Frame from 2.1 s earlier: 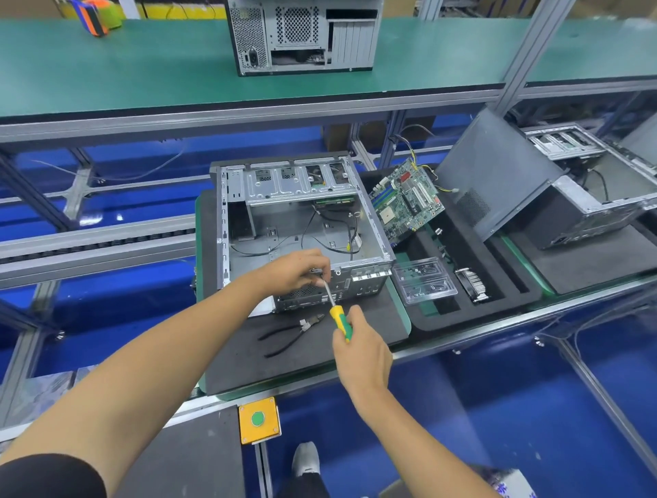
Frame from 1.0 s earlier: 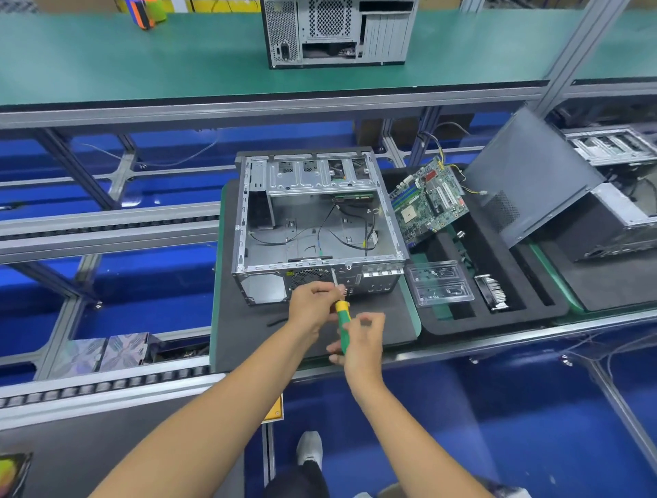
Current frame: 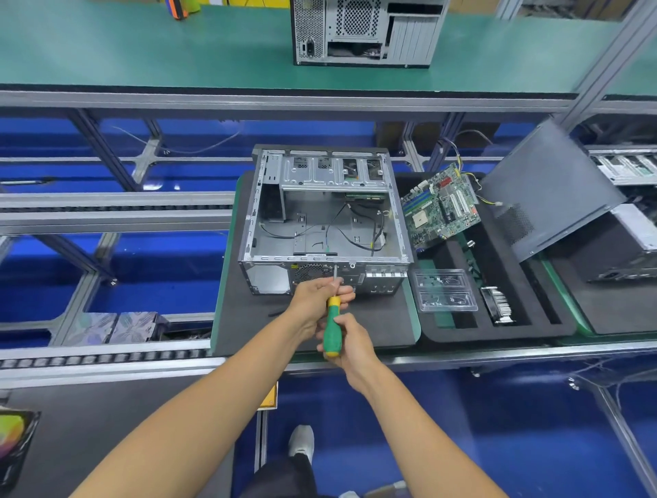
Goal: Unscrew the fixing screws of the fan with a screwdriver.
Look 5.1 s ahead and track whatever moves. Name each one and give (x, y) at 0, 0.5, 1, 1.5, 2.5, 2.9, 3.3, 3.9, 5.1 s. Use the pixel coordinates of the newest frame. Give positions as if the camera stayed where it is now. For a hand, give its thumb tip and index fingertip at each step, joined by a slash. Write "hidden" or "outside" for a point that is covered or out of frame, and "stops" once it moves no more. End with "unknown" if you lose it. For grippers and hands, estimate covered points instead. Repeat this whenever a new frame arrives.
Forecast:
left hand: (338, 282)/(340, 282) (346, 299)/(343, 295) (350, 302)/(341, 289) (339, 296)/(342, 282) (353, 305)/(347, 289) (334, 305)/(340, 293) (347, 307)/(340, 288) (336, 278)/(338, 276) (337, 266)/(345, 272)
right hand: (333, 322)/(321, 326) (338, 318)/(333, 332) (323, 319)/(319, 325) (341, 332)/(327, 334) (333, 331)/(331, 334) (340, 328)/(321, 334) (327, 327)/(319, 321) (339, 329)/(337, 331) (338, 324)/(334, 325)

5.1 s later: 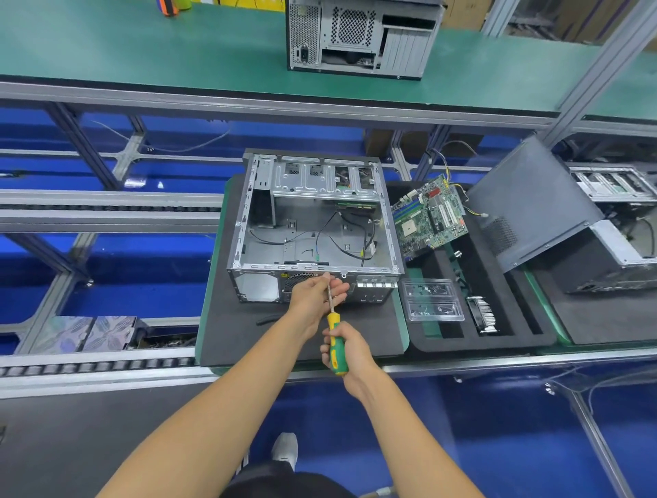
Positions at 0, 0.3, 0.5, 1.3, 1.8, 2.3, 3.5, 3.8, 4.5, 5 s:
green and yellow screwdriver: (335, 327) (335, 325) (336, 330) (328, 349) (308, 336) (297, 323) (293, 324) (293, 323) (290, 323) (282, 320)
left hand: (328, 276)/(335, 281) (326, 276)/(334, 279) (325, 281)/(331, 282) (245, 315)/(242, 312) (250, 304)/(249, 303) (294, 287)/(294, 281) (291, 289)/(289, 285) (292, 286)/(291, 283) (288, 287)/(293, 283) (292, 287)/(285, 282)
right hand: (328, 335)/(325, 336) (327, 339)/(336, 339) (329, 343)/(339, 343) (324, 361)/(331, 361) (303, 347)/(306, 350) (291, 332)/(293, 334) (286, 334)/(286, 333) (287, 333)/(287, 333) (287, 336)/(269, 345) (276, 327)/(265, 332)

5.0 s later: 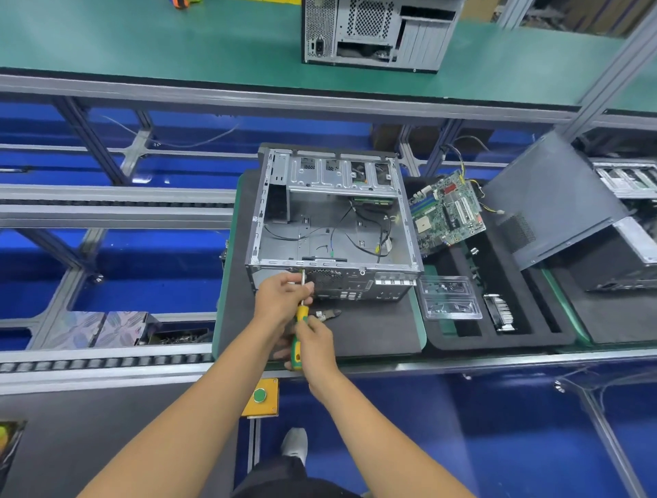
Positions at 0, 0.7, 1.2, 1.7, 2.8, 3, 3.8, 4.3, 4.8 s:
left hand: (311, 285)/(304, 279) (311, 285)/(301, 286) (308, 283)/(308, 286) (315, 300)/(308, 284) (305, 306)/(310, 299) (301, 301)/(310, 295) (300, 306)/(306, 296) (309, 308)/(302, 306) (317, 314)/(311, 306)
right hand: (296, 325)/(285, 331) (293, 317)/(302, 335) (303, 324)/(290, 328) (294, 320)/(302, 333) (309, 336)/(287, 342) (298, 342)/(285, 344) (296, 342)/(281, 348) (293, 338)/(284, 341) (298, 337)/(287, 341)

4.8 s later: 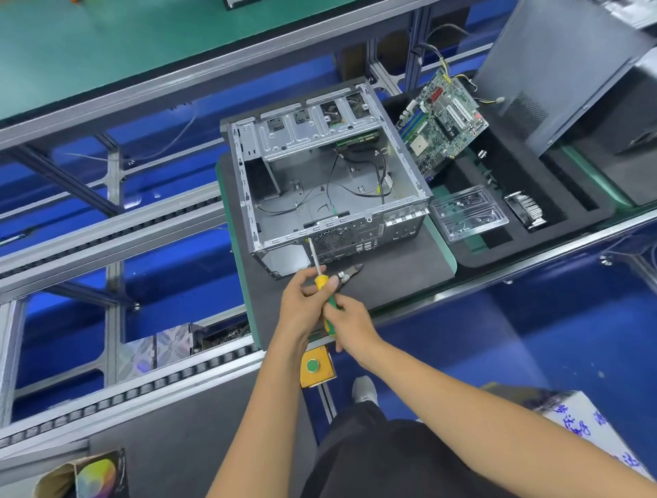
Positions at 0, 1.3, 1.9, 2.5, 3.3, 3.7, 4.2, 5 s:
green and yellow screwdriver: (323, 286) (331, 285) (328, 288) (326, 285) (329, 286) (330, 285) (330, 284) (312, 306)
left hand: (336, 277)/(328, 271) (334, 271)/(325, 280) (319, 271)/(323, 281) (316, 272)/(328, 270) (335, 254)/(314, 261) (320, 256)/(324, 263) (311, 259)/(316, 250) (301, 256)/(307, 266)
right hand: (326, 303)/(317, 311) (330, 223)/(315, 203) (325, 231)/(317, 222) (326, 235)/(319, 227) (322, 232)/(310, 223) stops

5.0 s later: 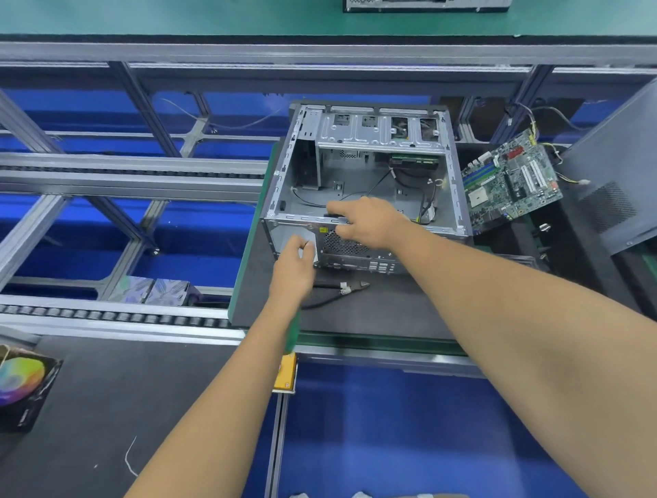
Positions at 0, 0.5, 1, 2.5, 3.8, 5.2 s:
green and yellow screwdriver: (298, 298) hidden hidden (322, 307) (323, 300) (324, 301)
left hand: (309, 243)/(311, 255) (292, 270)/(283, 280) (283, 277)/(279, 286) (323, 262)/(328, 267) (323, 258)/(328, 262) (336, 270)/(321, 269)

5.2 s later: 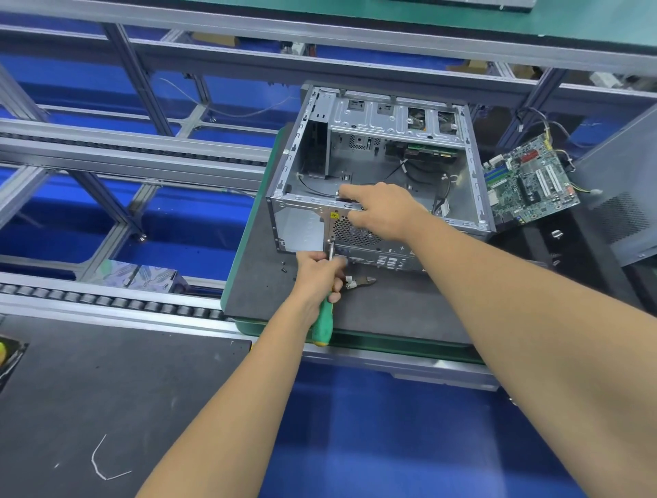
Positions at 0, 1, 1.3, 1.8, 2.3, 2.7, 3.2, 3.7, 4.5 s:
left hand: (342, 261)/(326, 259) (339, 291)/(324, 281) (338, 278)/(329, 281) (332, 276)/(320, 289) (343, 281)/(313, 283) (327, 274)/(321, 288) (328, 270)/(332, 289) (327, 279)/(325, 290) (332, 280)/(312, 284)

